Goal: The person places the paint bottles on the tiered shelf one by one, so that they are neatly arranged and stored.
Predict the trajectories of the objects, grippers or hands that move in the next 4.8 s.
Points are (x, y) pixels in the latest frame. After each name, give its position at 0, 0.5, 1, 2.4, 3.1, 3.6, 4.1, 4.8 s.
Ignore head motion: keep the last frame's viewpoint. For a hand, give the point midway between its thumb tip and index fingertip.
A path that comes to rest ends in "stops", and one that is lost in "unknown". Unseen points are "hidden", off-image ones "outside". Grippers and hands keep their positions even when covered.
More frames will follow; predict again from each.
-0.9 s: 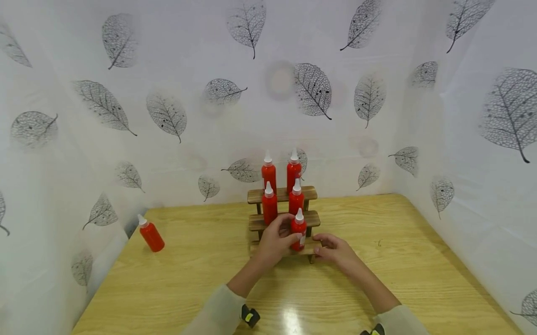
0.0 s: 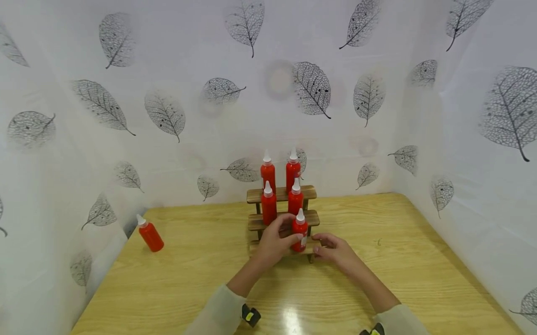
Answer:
red paint bottle with white cap: (150, 235) (150, 235) (150, 235) (150, 235) (150, 235) (150, 236) (150, 236) (168, 236)
left hand: (300, 226) (297, 225) (298, 225) (197, 227) (141, 229) (140, 226) (142, 228) (161, 228)

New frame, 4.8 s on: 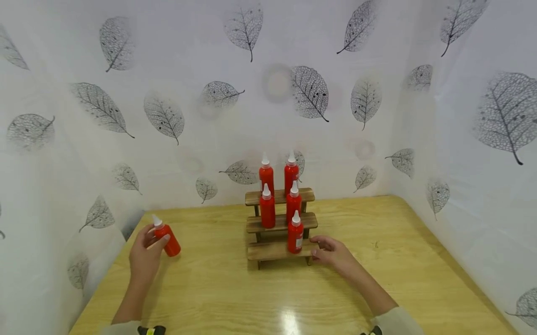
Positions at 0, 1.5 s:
red paint bottle with white cap: (167, 238) (261, 238)
left hand: (159, 230) (260, 228)

